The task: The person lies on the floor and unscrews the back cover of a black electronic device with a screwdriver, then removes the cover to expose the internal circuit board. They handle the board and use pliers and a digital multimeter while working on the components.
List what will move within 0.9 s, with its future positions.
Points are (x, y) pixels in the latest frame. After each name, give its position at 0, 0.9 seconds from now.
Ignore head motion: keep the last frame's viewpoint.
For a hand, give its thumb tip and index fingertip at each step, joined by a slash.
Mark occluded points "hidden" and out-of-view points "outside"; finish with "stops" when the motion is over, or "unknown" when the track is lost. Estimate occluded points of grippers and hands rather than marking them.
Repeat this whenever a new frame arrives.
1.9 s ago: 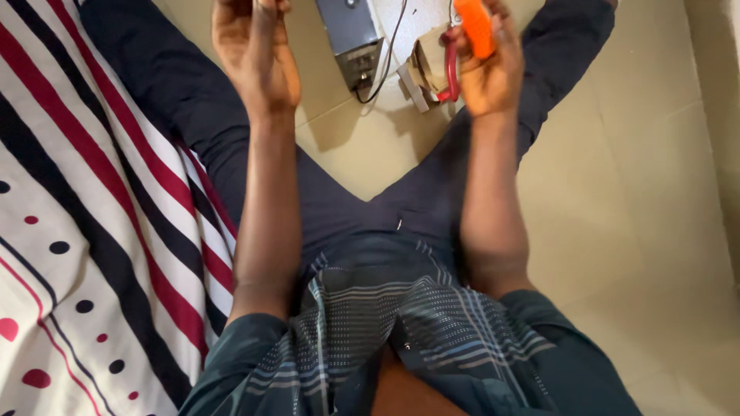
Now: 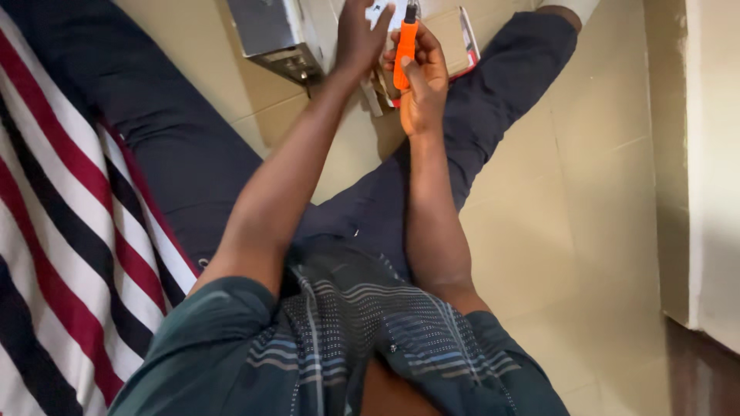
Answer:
orange-handled screwdriver: (406, 49) (336, 59)
left hand: outside (309, 61)/outside
right hand: (403, 56)/(413, 23) (301, 70)/(316, 8)

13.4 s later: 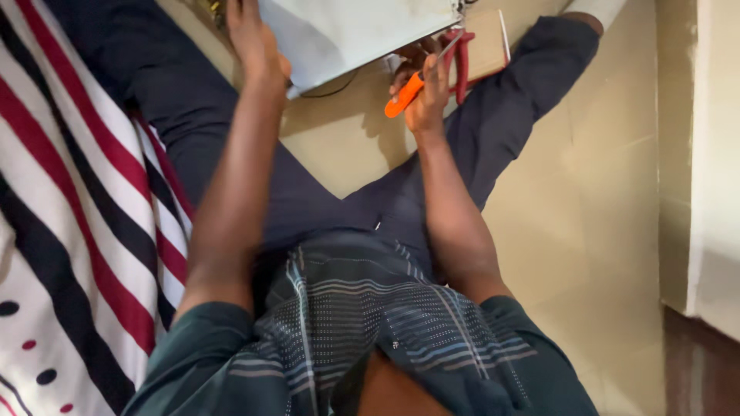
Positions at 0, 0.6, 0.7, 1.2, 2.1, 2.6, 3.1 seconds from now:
grey metal device cover: (353, 29) (361, 37) (361, 37) (362, 34) (362, 36) (361, 37) (390, 30)
left hand: outside (272, 24)/(275, 12) (273, 25)/(275, 12) (275, 27)/(280, 16) (276, 30)/(281, 21) (275, 30)/(280, 19) (297, 9)/outside
right hand: (436, 50)/(419, 33) (423, 55)/(424, 40) (424, 56)/(426, 40) (425, 53)/(428, 35) (422, 57)/(425, 38) (421, 57)/(422, 38) (450, 33)/(427, 36)

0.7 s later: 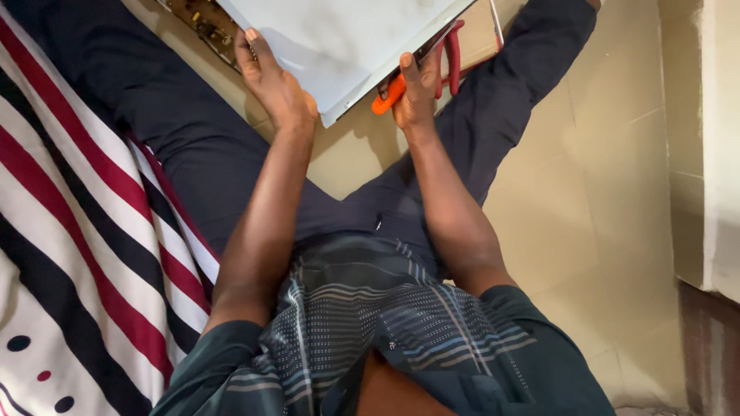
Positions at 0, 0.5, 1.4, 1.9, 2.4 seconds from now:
grey metal device cover: (341, 40) (342, 37) (342, 39) (341, 40) (370, 30)
left hand: (252, 37)/(254, 23) (254, 39)/(258, 26) (256, 42)/(261, 30) (255, 41)/(260, 29) (275, 18)/(280, 2)
right hand: (405, 55)/(407, 37) (405, 53)/(408, 33) (403, 55)/(406, 35) (403, 56)/(403, 36) (430, 28)/(409, 32)

